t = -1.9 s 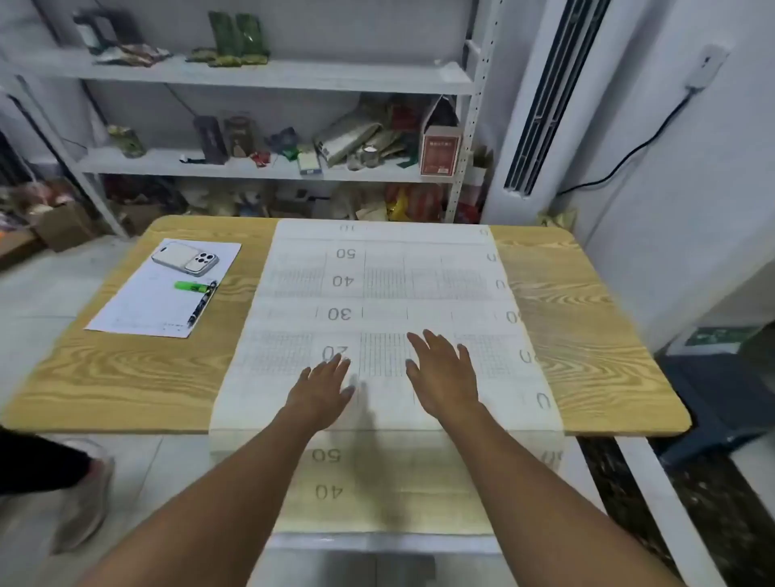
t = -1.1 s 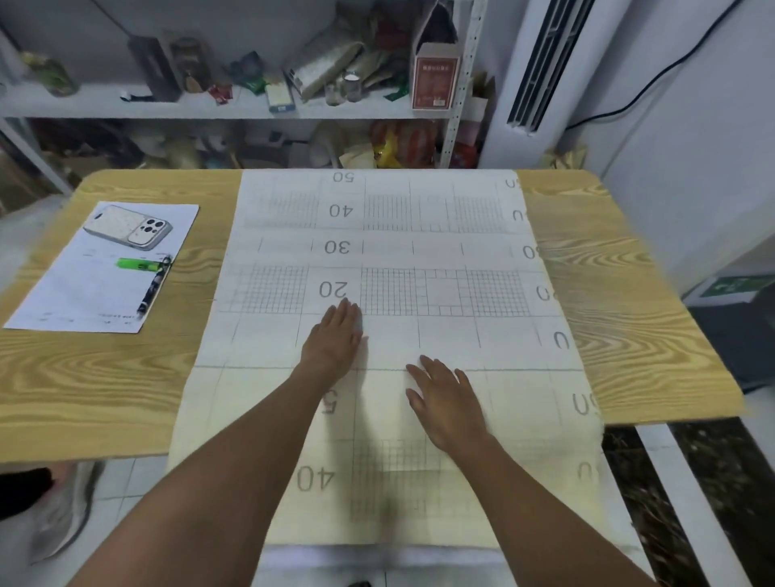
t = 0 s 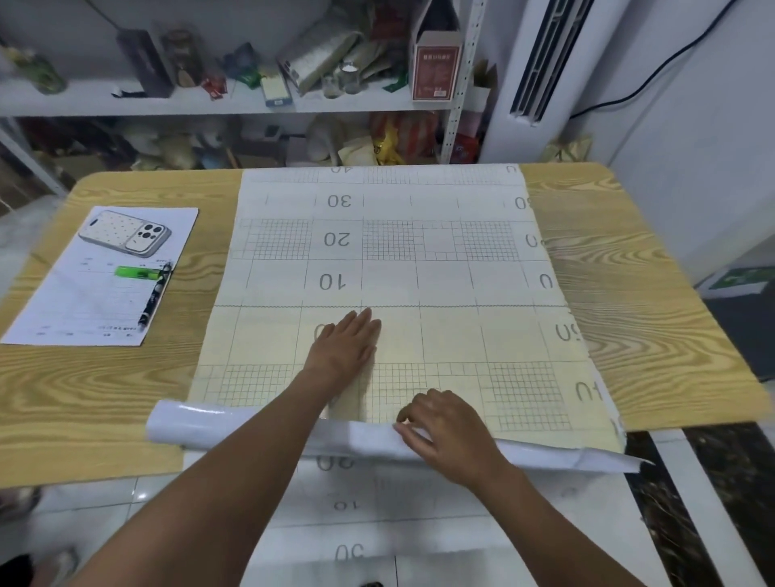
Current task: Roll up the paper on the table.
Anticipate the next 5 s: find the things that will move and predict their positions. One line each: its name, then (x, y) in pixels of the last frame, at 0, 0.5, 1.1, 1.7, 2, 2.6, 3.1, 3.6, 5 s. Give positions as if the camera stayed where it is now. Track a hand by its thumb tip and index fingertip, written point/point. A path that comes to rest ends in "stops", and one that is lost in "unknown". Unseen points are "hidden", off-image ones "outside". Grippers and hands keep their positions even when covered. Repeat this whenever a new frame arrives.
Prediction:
left hand: (372, 341)/(376, 314) (382, 392)/(386, 370) (360, 467)/(372, 447) (365, 450)/(367, 442) (356, 441)/(369, 435) (343, 464)/(359, 432) (348, 433)/(354, 426) (345, 450)/(347, 425) (322, 448)/(349, 410)
right hand: (397, 419)/(404, 424) (417, 428)/(430, 443) (410, 434)/(417, 434) (440, 446)/(442, 441) (439, 434)/(442, 446) (432, 418)/(437, 422) (435, 450)/(441, 426) (440, 427)/(446, 420) (434, 418)/(440, 406)

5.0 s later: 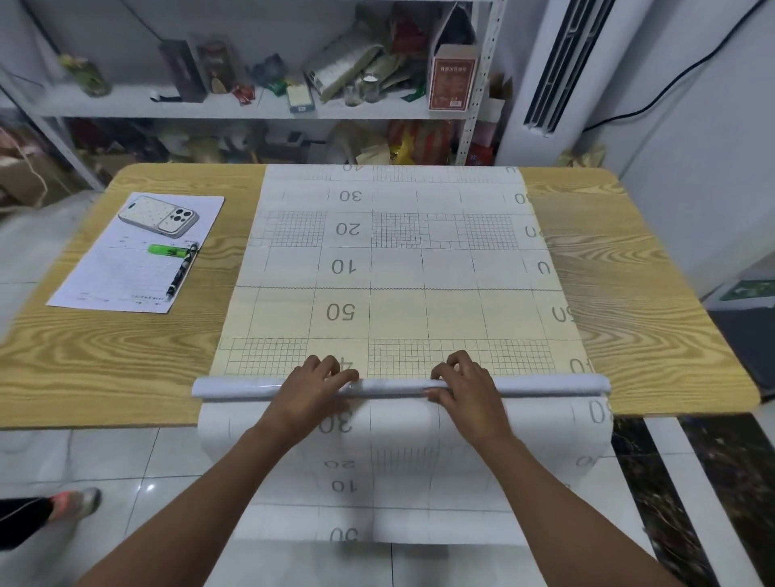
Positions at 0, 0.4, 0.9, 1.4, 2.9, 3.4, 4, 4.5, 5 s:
left hand: (324, 412)/(350, 376) (332, 394)/(348, 375) (338, 383)/(345, 382) (328, 393)/(336, 378) (326, 383)/(336, 376) (325, 397)/(335, 372) (308, 410)/(325, 393) (325, 431)/(332, 398) (330, 395)/(336, 370)
right hand: (428, 389)/(435, 379) (429, 384)/(436, 377) (423, 396)/(436, 374) (423, 390)/(432, 378) (424, 389)/(431, 382) (423, 383)/(430, 376) (415, 406)/(431, 387) (419, 391)/(428, 387) (423, 398)/(435, 387)

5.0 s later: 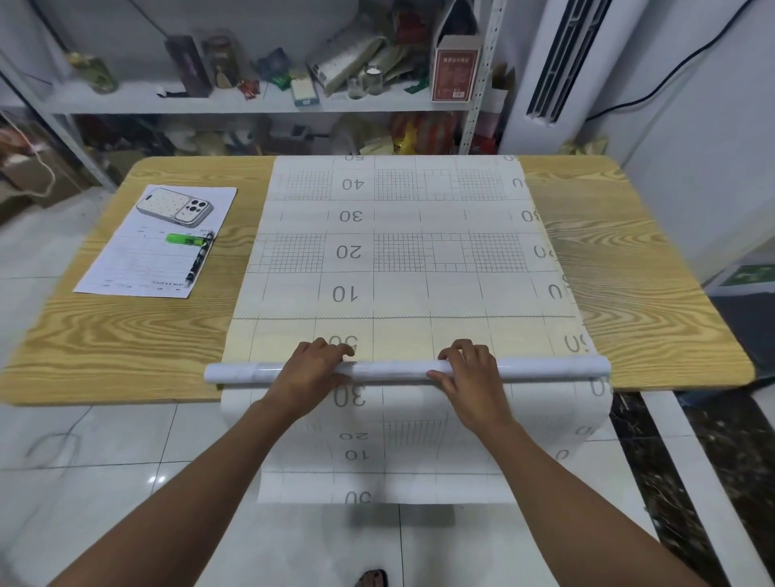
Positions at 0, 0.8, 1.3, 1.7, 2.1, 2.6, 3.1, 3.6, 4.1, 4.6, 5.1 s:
left hand: (345, 371)/(349, 348) (331, 393)/(341, 364) (323, 402)/(339, 368) (333, 382)/(348, 353) (336, 368)/(347, 355) (333, 380)/(350, 345) (343, 376)/(346, 361) (337, 381)/(344, 359) (333, 376)/(344, 352) (337, 392)/(341, 358) (333, 393)/(341, 366)
right hand: (433, 373)/(443, 363) (436, 375)/(442, 361) (435, 370)/(442, 365) (437, 378)/(449, 352) (438, 374)/(450, 355) (440, 360)/(446, 339) (442, 360)/(450, 354) (442, 374)/(452, 356) (442, 377)/(457, 357) (443, 366)/(455, 358) (440, 364)/(450, 343)

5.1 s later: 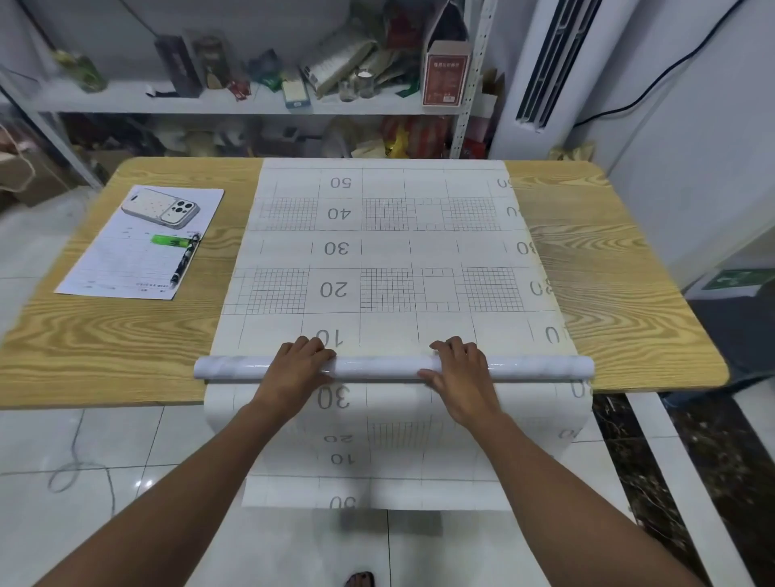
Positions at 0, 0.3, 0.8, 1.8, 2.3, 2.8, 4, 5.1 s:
left hand: (316, 395)/(325, 368) (315, 373)/(325, 353) (308, 372)/(322, 351) (310, 380)/(316, 363) (309, 369)/(318, 347) (323, 393)/(320, 353) (308, 382)/(312, 361) (313, 395)/(314, 366)
right hand: (423, 366)/(433, 345) (417, 384)/(435, 353) (424, 377)/(434, 356) (413, 381)/(429, 360) (412, 387)/(426, 352) (410, 376)/(423, 358) (409, 381)/(419, 352) (417, 366)/(421, 352)

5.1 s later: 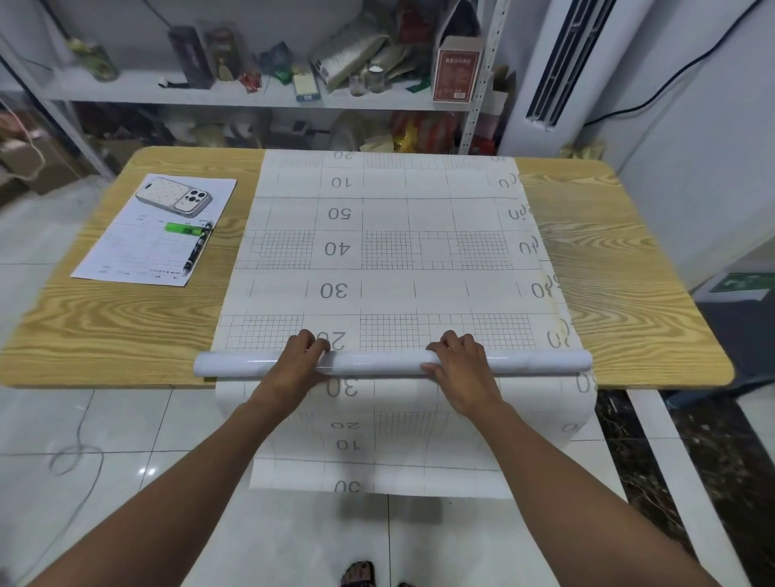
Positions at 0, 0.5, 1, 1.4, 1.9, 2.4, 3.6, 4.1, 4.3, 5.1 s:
left hand: (322, 382)/(323, 354) (299, 384)/(318, 355) (311, 360)/(324, 333) (316, 361)/(322, 325) (311, 367)/(318, 347) (303, 381)/(316, 351) (324, 386)/(324, 335) (326, 371)/(326, 338) (325, 366)/(325, 349) (326, 363)/(327, 335)
right hand: (424, 356)/(428, 344) (417, 367)/(431, 347) (422, 370)/(430, 342) (426, 359)/(432, 346) (433, 352)/(432, 340) (423, 369)/(440, 349) (429, 367)/(442, 350) (436, 356)/(442, 347) (434, 357)/(442, 340) (428, 384)/(441, 355)

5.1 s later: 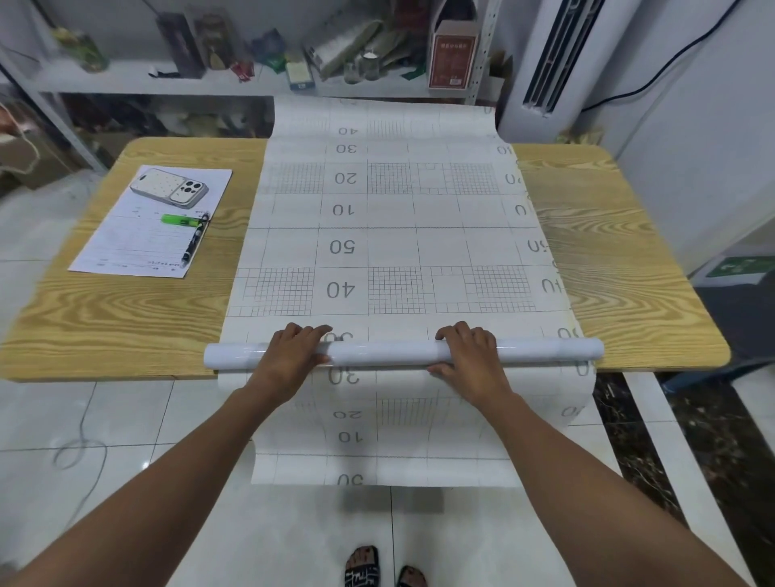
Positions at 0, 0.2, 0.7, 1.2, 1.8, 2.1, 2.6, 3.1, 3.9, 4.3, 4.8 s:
left hand: (327, 351)/(328, 323) (324, 350)/(327, 326) (330, 373)/(327, 332) (317, 373)/(319, 342) (321, 359)/(323, 337) (325, 350)/(324, 325) (328, 366)/(326, 332) (325, 369)/(321, 340) (320, 349)/(322, 336) (329, 354)/(324, 324) (324, 380)/(325, 346)
right hand: (429, 370)/(441, 341) (429, 368)/(441, 343) (431, 356)/(437, 335) (429, 349)/(438, 334) (429, 364)/(441, 332) (432, 371)/(445, 340) (438, 357)/(443, 338) (437, 348)/(442, 328) (433, 368)/(448, 341) (436, 368)/(449, 341) (437, 354)/(446, 336)

